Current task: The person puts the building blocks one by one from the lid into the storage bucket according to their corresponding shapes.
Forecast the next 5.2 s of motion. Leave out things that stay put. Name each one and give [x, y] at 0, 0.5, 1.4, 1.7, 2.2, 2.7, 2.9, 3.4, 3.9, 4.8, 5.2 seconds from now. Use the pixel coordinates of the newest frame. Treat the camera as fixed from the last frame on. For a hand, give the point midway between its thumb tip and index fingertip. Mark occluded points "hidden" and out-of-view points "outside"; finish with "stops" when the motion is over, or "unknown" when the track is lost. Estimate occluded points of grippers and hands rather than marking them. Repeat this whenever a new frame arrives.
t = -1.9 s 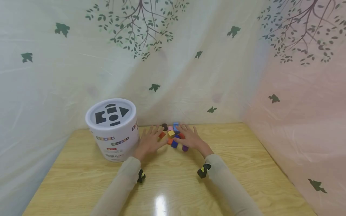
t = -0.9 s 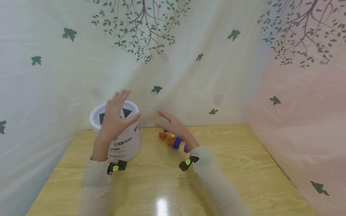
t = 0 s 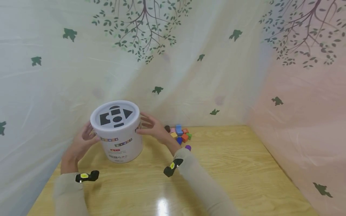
white shape-sorter bucket: [118, 132] [125, 132] [139, 132] stops
left hand: [99, 127] [107, 126] [121, 125] unknown
right hand: [139, 121] [143, 121] [157, 120] [157, 121] [157, 120] [159, 120] [162, 121] [171, 127] [176, 141] [177, 145] [176, 146]

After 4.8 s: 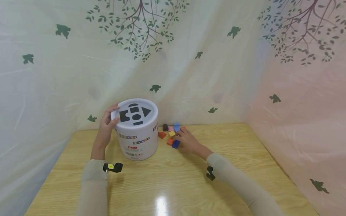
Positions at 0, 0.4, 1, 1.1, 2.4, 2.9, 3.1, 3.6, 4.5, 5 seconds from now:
dark blue cylinder block: [176, 143] [175, 144] [173, 144] [173, 142] [169, 118] [162, 105] [156, 102] [142, 105] [138, 110] [137, 110]
right hand: [175, 144] [174, 144] [171, 145] [170, 143] [170, 116] [162, 103] [156, 99] [142, 101] [139, 105] [138, 106]

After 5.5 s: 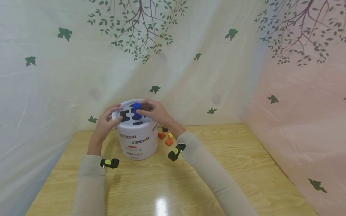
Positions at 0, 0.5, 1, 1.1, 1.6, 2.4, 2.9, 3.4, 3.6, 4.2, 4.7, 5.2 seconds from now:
purple cylinder block: [185, 147] [185, 147] [185, 147] [185, 147] [185, 147] [185, 147] [185, 147] [185, 147] [185, 147] [185, 146] [183, 144] [179, 137]
right hand: [137, 108] [136, 111] [138, 110] [138, 110] [139, 109] [164, 119] [179, 135] [184, 145] [185, 146] [185, 146] [183, 145] [180, 138]

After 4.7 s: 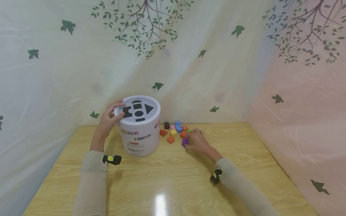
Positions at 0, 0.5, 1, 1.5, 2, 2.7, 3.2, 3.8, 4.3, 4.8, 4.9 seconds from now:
purple cylinder block: [185, 142] [182, 135] [176, 122] [165, 111] [151, 104] [142, 108] [140, 109] hidden hidden hidden hidden
right hand: [185, 143] [182, 136] [177, 123] [167, 111] [153, 105] [144, 108] [141, 109] [140, 109] [144, 108] [155, 108] [159, 109]

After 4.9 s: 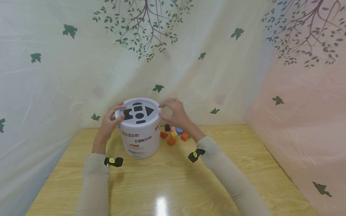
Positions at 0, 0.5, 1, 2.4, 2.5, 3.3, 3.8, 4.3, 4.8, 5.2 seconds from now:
yellow cube block: [174, 135] [174, 135] [174, 135] [173, 134] [173, 134] [172, 128] [171, 116] [167, 104] [155, 100] [146, 101]
right hand: [159, 111] [174, 122] [176, 132] [173, 135] [172, 135] [172, 128] [171, 117] [167, 105] [154, 100] [145, 101]

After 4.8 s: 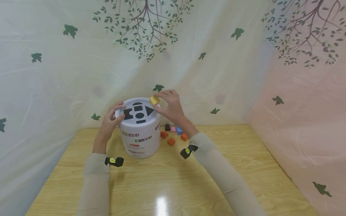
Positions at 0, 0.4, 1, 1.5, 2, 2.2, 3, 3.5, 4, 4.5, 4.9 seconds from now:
yellow cube block: [155, 100] [146, 101] [140, 104] [137, 106] [136, 107] [137, 107] [136, 107] hidden hidden hidden hidden
right hand: [154, 100] [145, 101] [139, 103] [138, 104] [137, 104] [136, 105] [138, 107] [141, 106] [154, 102] [168, 108] [177, 119]

